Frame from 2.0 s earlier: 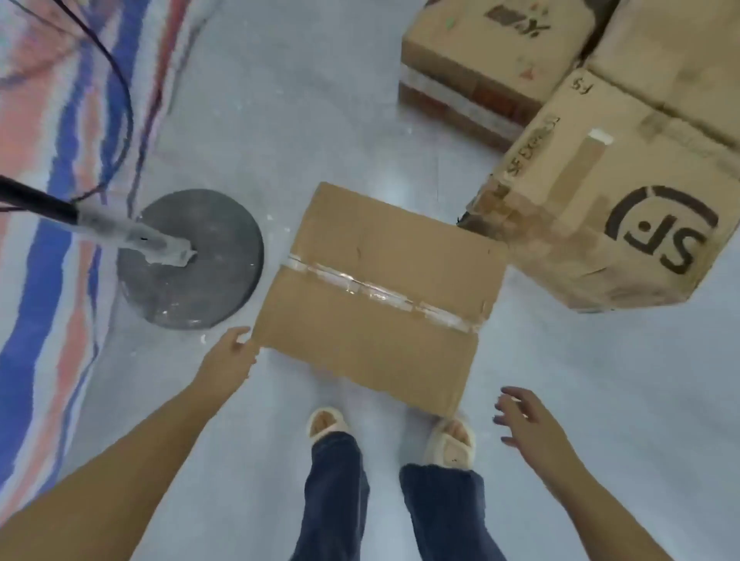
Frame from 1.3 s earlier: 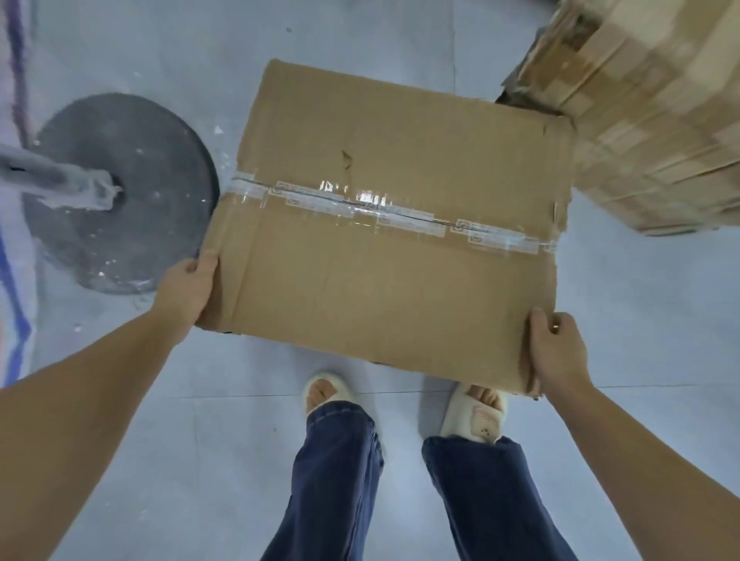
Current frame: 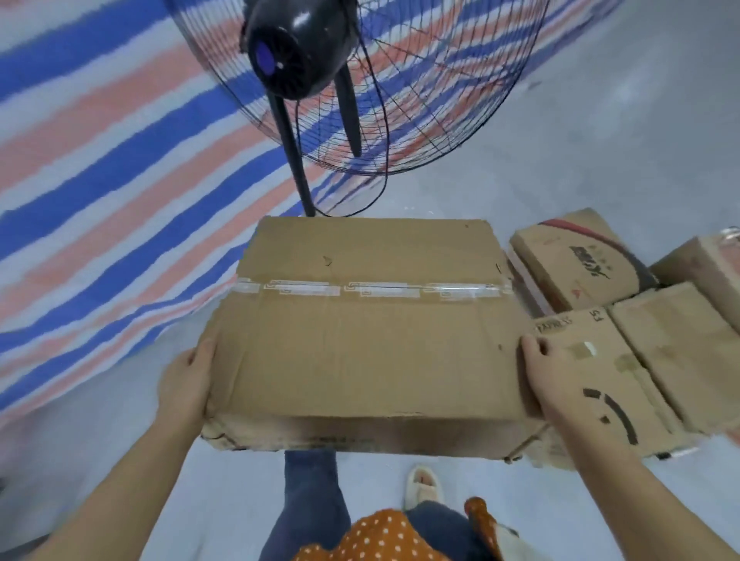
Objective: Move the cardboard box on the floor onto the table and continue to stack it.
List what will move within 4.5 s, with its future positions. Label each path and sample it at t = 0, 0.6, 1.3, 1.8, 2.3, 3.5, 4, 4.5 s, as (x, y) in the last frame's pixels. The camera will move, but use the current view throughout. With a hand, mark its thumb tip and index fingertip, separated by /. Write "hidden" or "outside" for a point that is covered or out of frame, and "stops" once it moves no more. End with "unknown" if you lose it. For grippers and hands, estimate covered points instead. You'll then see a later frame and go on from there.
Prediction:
wide flat cardboard box with clear tape seam: (370, 330) outside hidden hidden hidden hidden hidden hidden
left hand: (211, 330)/(222, 357) outside unknown
right hand: (528, 335)/(524, 355) (266, 495)/(298, 491) outside unknown

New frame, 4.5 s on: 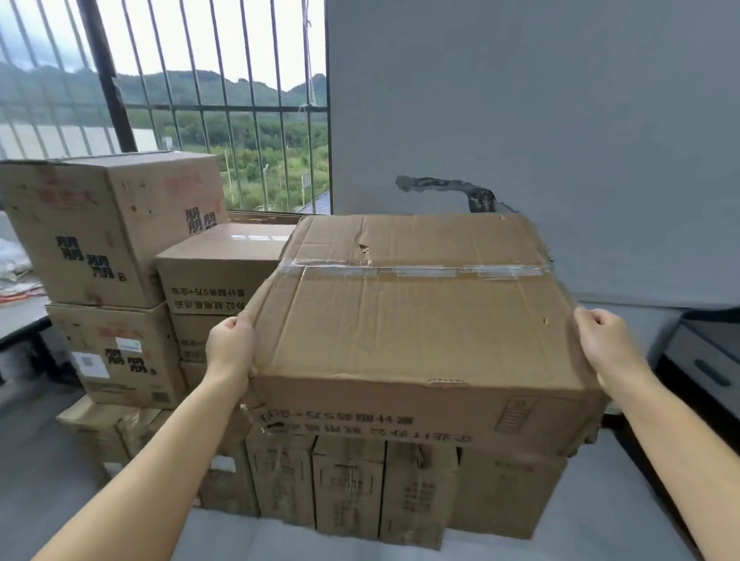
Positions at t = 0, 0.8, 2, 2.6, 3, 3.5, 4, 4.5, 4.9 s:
wide flat cardboard box with clear tape seam: (419, 324) (410, 256) (398, 260) (372, 246) (372, 246) hidden hidden hidden hidden
left hand: (242, 311)/(255, 331) (325, 235)/(325, 248) (327, 247)/(322, 242) (340, 283)/(344, 281) (354, 369)/(364, 366) outside unknown
right hand: (580, 308)/(578, 335) (499, 244)/(496, 256) (467, 252)/(477, 247) (423, 317)/(445, 333) (363, 479)/(405, 529) unknown

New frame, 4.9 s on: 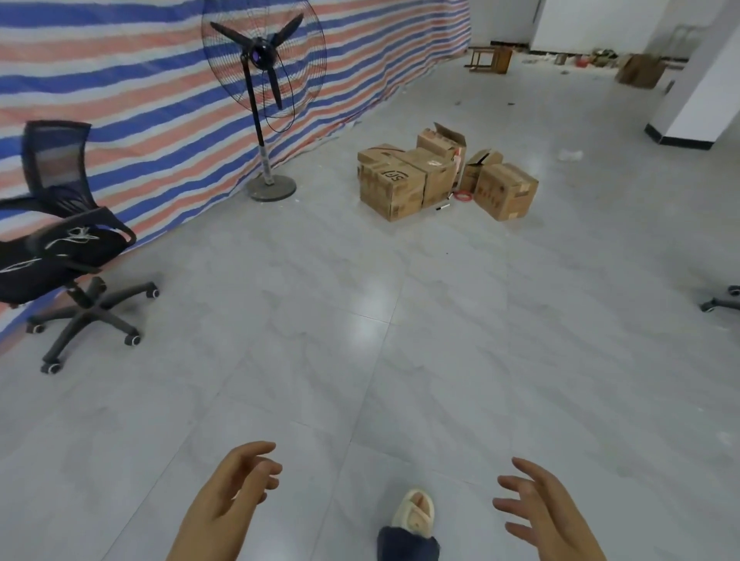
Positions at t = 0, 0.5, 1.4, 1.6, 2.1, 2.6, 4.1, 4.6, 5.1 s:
SF Express cardboard box with logo on top: (391, 189) (391, 189) (391, 189) (391, 189) (391, 189) (391, 189) (389, 182) (400, 173) (399, 165)
left hand: (261, 468)/(280, 455) (364, 286)/(374, 276) (407, 154)/(412, 153) (421, 142)/(429, 140) (413, 126)/(418, 125) (401, 91)/(403, 91) (389, 178)/(390, 182) (382, 153)/(382, 161) (383, 144)/(384, 151)
right hand: (519, 483)/(504, 464) (514, 271)/(505, 262) (489, 178)/(485, 171) (497, 151)/(494, 145) (479, 120)/(475, 118) (453, 97)/(451, 98) (418, 169)/(417, 173) (413, 145)/(414, 148) (412, 136)/(411, 142)

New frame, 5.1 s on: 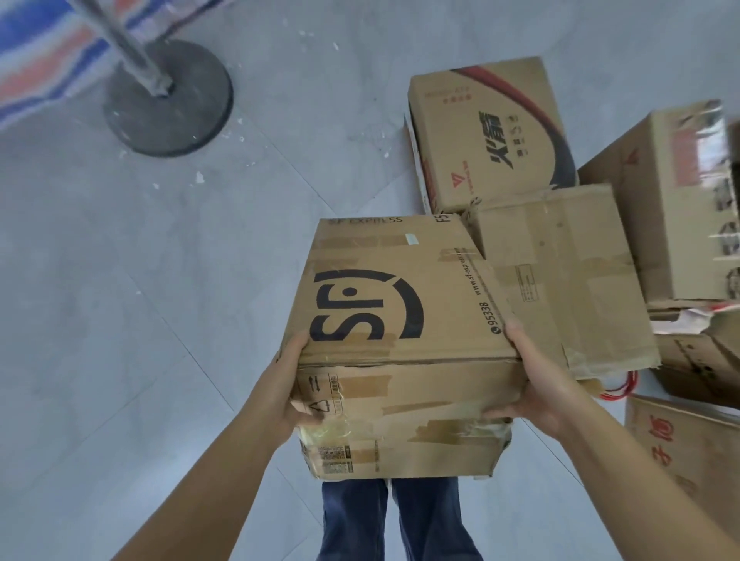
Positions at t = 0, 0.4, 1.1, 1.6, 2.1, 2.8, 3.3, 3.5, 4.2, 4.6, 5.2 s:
SF Express cardboard box with logo on top: (401, 341) (380, 301) outside outside outside outside hidden hidden hidden hidden hidden
left hand: (311, 330)/(317, 340) (81, 412)/(168, 396) unknown
right hand: (508, 321)/(485, 330) (669, 262)/(588, 272) unknown

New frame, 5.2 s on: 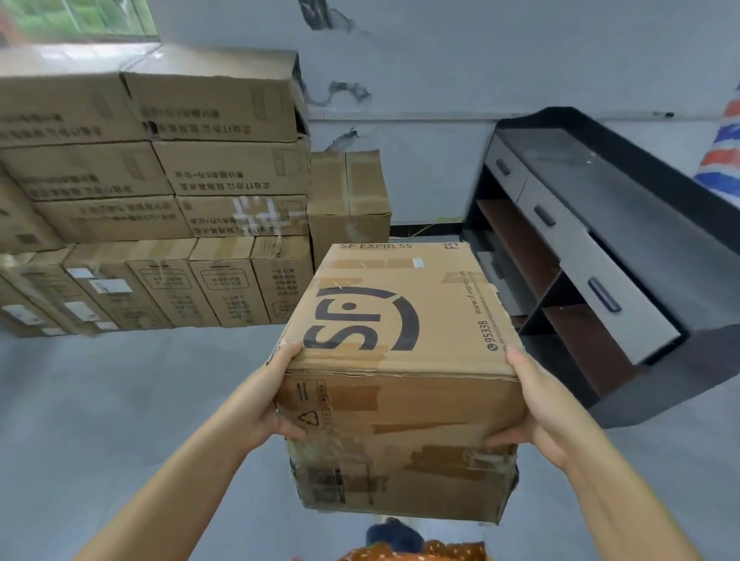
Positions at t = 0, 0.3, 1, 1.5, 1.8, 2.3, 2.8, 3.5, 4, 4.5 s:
SF Express cardboard box with logo on top: (399, 372) (405, 271) (381, 165) (358, 148) (345, 156) (343, 154) (350, 152) (350, 152) hidden hidden
left hand: (298, 342)/(305, 351) (328, 220)/(333, 233) (320, 98)/(322, 109) (320, 88)/(319, 98) (314, 106)/(306, 118) (315, 115)/(304, 116) (298, 122)/(303, 119) (355, 167)/(365, 163) (435, 343)/(451, 349) outside
right hand: (513, 344)/(491, 340) (492, 198)/(475, 204) (426, 95)/(415, 97) (401, 88)/(393, 90) (389, 112)/(383, 115) (390, 116)/(390, 119) (397, 109)/(401, 126) (408, 237)/(425, 217) outside outside

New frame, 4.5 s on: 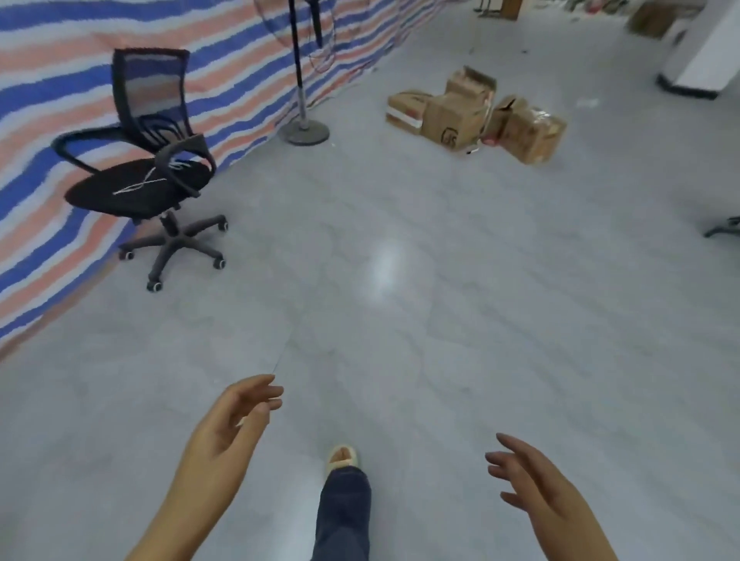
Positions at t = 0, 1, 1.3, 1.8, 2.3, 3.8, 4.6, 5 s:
left hand: (270, 404)/(278, 382) (279, 170)/(284, 161) (280, 117)/(283, 110) (287, 71)/(293, 67) (339, 53)/(344, 50) (476, 25)/(480, 22) (469, 28)/(470, 27) (470, 62)/(468, 63)
right hand: (508, 467)/(491, 443) (395, 190)/(387, 181) (381, 137)/(376, 130) (367, 91)/(363, 86) (406, 75)/(402, 71) (529, 26)/(525, 24) (511, 17)/(508, 24) (494, 50)/(492, 51)

